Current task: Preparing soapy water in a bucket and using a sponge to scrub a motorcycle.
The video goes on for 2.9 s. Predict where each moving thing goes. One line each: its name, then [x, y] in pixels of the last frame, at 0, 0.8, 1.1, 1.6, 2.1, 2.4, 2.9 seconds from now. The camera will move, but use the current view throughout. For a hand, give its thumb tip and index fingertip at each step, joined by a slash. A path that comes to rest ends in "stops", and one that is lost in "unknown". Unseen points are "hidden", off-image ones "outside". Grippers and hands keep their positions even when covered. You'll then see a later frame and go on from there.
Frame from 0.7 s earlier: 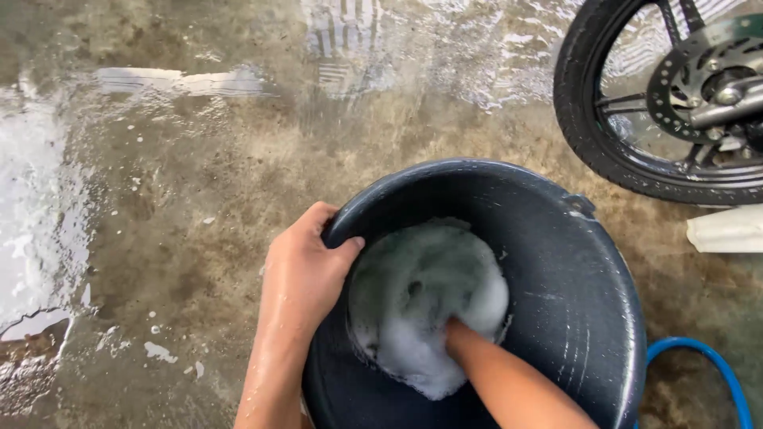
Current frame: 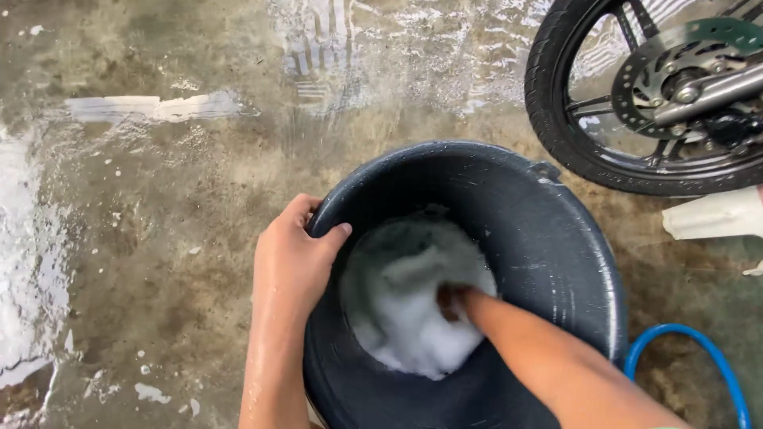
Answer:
black plastic bucket: [463, 292] [487, 274] [487, 277] [495, 279] [503, 289] [502, 294] [487, 298]
left hand: [345, 227]/[326, 213] [365, 215]/[346, 206] [375, 211]/[356, 204] [374, 223]/[355, 213] [383, 225]/[366, 217] [383, 223]/[367, 211] [387, 216]/[371, 198]
right hand: [410, 321]/[409, 295] [407, 327]/[408, 300] [408, 331]/[411, 304] [406, 330]/[411, 302] [393, 331]/[402, 295] [390, 332]/[402, 294] [421, 254]/[423, 225]

